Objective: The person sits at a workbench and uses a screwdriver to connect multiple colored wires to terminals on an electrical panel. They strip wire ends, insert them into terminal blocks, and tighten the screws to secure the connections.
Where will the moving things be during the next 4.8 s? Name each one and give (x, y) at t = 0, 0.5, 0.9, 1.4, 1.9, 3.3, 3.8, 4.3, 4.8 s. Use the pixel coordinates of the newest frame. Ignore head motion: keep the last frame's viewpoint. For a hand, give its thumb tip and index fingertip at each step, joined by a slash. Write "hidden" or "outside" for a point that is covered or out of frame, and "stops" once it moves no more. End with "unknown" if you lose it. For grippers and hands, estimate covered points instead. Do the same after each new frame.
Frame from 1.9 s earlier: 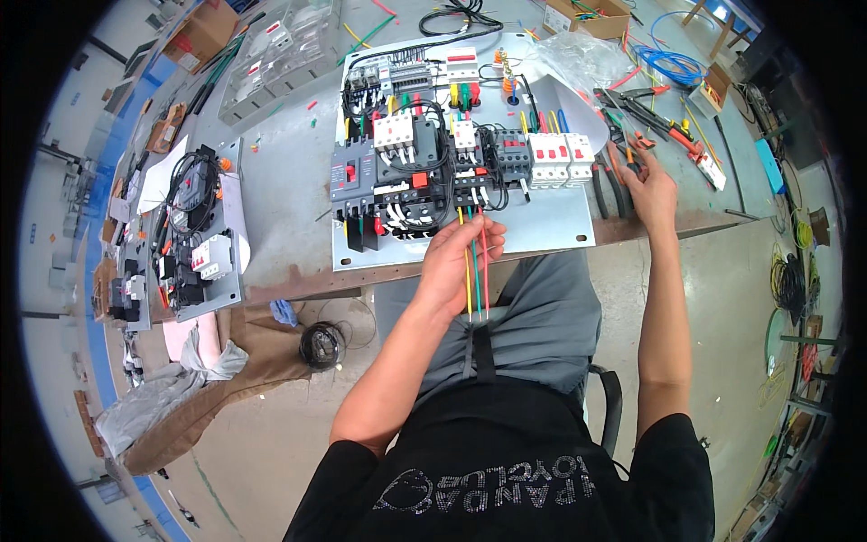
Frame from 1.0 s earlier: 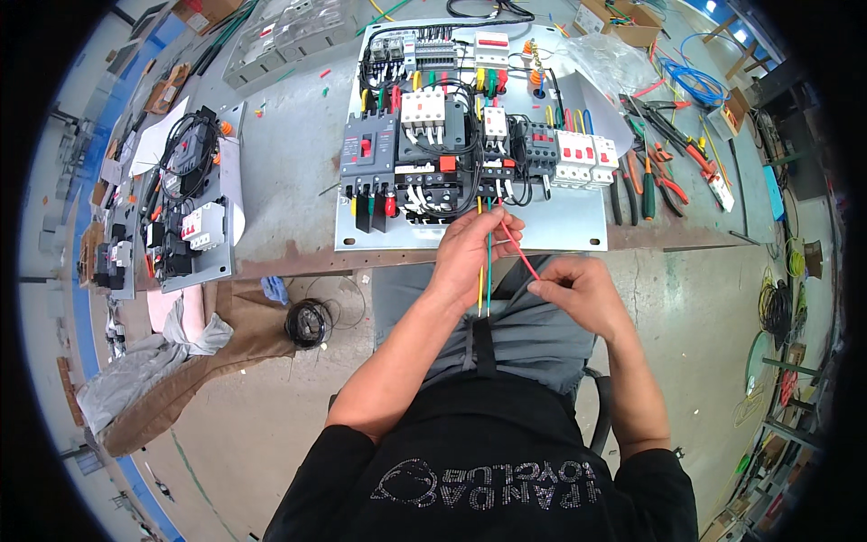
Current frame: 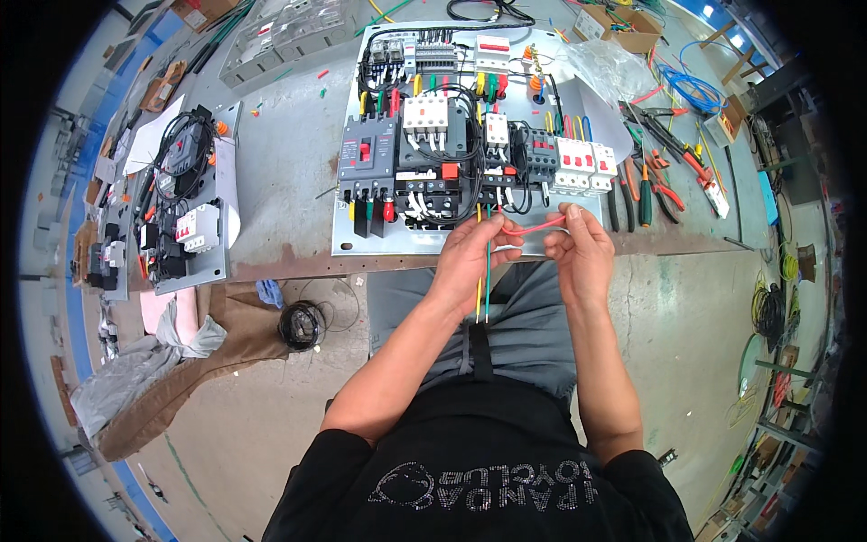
right hand: (576, 207)/(561, 207) (549, 194)/(547, 178) (538, 214)/(563, 184) (535, 214)/(556, 180) (532, 223)/(545, 191) (541, 207)/(523, 207) (544, 203)/(526, 209) (537, 202)/(524, 211) (537, 196)/(524, 199)

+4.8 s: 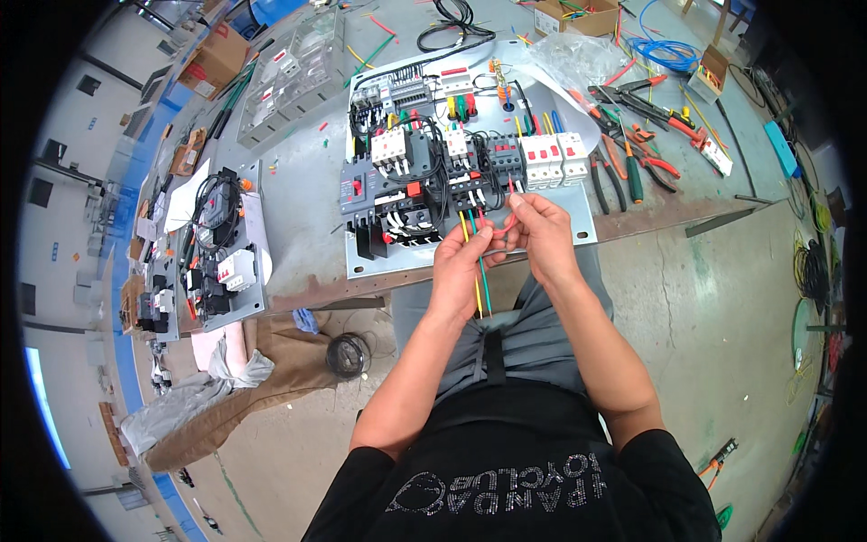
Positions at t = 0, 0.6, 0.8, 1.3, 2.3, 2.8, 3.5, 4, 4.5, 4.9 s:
red wire: (507, 229) (507, 227) (508, 226) (508, 226) (514, 191) (513, 195) (512, 189) stops
green and orange screwdriver: (630, 153) (630, 153) (630, 153) (630, 153) (519, 118) (518, 122) (508, 129) stops
left hand: (488, 228)/(492, 223) (493, 224)/(493, 224) (492, 224)/(492, 222) (498, 254)/(482, 230) (515, 236)/(510, 204) (513, 237)/(510, 204) (511, 234)/(510, 204) (512, 227)/(508, 203) stops
right hand: (516, 196)/(506, 202) (515, 189)/(507, 195) (526, 194)/(518, 197) (628, 189)/(646, 178) (551, 95)/(553, 80) (544, 98)/(546, 82) (504, 98)/(503, 89) (498, 102)/(510, 91) (484, 94)/(474, 74) (496, 88)/(496, 73)

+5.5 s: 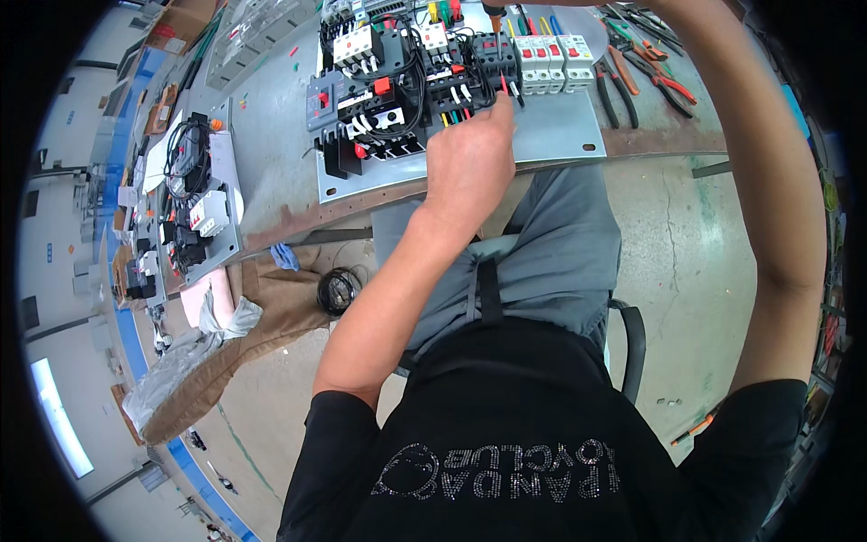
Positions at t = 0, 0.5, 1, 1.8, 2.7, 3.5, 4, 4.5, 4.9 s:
left hand: (510, 130)/(505, 106) (511, 128)/(507, 103) (512, 128)/(505, 103) (513, 125)/(506, 101) (510, 124)/(502, 107) (512, 118)/(500, 113) (512, 113)/(499, 114) stops
right hand: outside outside outside outside outside outside (489, 2)/outside outside outside

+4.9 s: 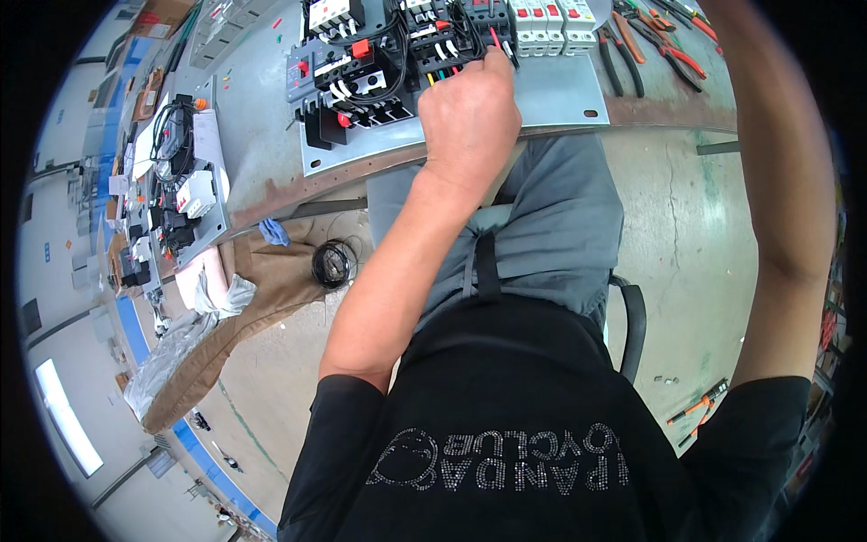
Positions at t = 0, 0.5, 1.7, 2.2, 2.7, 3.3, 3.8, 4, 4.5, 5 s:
red wire: (496, 41) hidden (501, 60) stops
left hand: (504, 75)/(492, 79) (503, 73)/(493, 64) (507, 80)/outside (498, 77)/(457, 0) (507, 88)/outside (506, 90)/outside (507, 88)/outside (507, 82)/outside (498, 86)/outside (506, 89)/outside

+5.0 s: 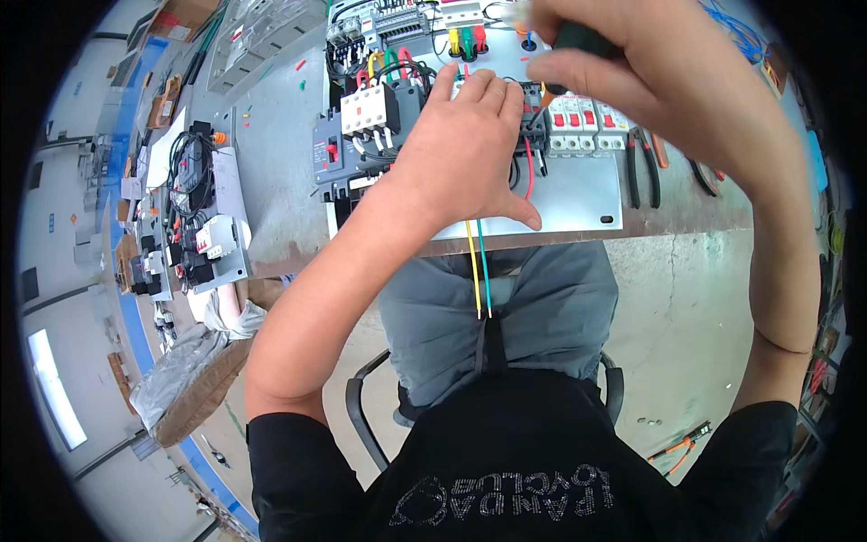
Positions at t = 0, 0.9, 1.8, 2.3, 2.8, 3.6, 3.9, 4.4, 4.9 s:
red wire: (530, 182) (530, 182) (530, 182) (523, 164) (522, 173) (516, 167) (515, 165) stops
green and orange screwdriver: (549, 96) (535, 109) (642, 249) (547, 236) (543, 232) (539, 225) (541, 222) (539, 219) (531, 216)
left hand: (528, 205)/(513, 93) (525, 195)/(509, 81) (523, 204)/(497, 99) (524, 218)/(496, 100) (525, 214)/(492, 104) (517, 206)/(491, 98) (517, 205)/(487, 99) (515, 202)/(486, 97) (512, 197)/(485, 92)
right hand: (579, 93)/(588, 47) (527, 66)/(536, 38) (594, 132)/(600, 141) (521, 159)/(517, 162) (517, 149)/(519, 164) (515, 150)/(516, 169) (513, 148)/(516, 165) (512, 144)/(513, 159) (508, 143)/(507, 160)

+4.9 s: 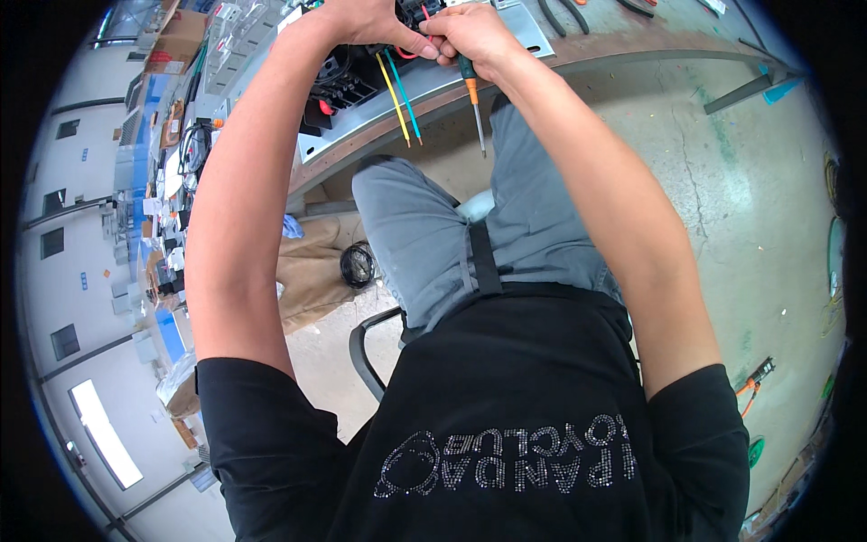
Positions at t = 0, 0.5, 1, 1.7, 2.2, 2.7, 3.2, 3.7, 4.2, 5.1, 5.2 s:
green and orange screwdriver: (471, 84) (469, 81) (465, 80) (469, 76) (472, 78) (473, 79) (467, 79) (461, 82) (461, 78) (494, 71) (496, 32)
right hand: (424, 27)/(427, 38) (420, 26)/(422, 37) (420, 26)/(418, 34) (423, 20)/(425, 31) (422, 22)/(427, 32) (426, 18)/(430, 29) (421, 20)/(420, 29) (419, 19)/(415, 26) (421, 19)/(416, 27) (431, 12)/(429, 16) outside

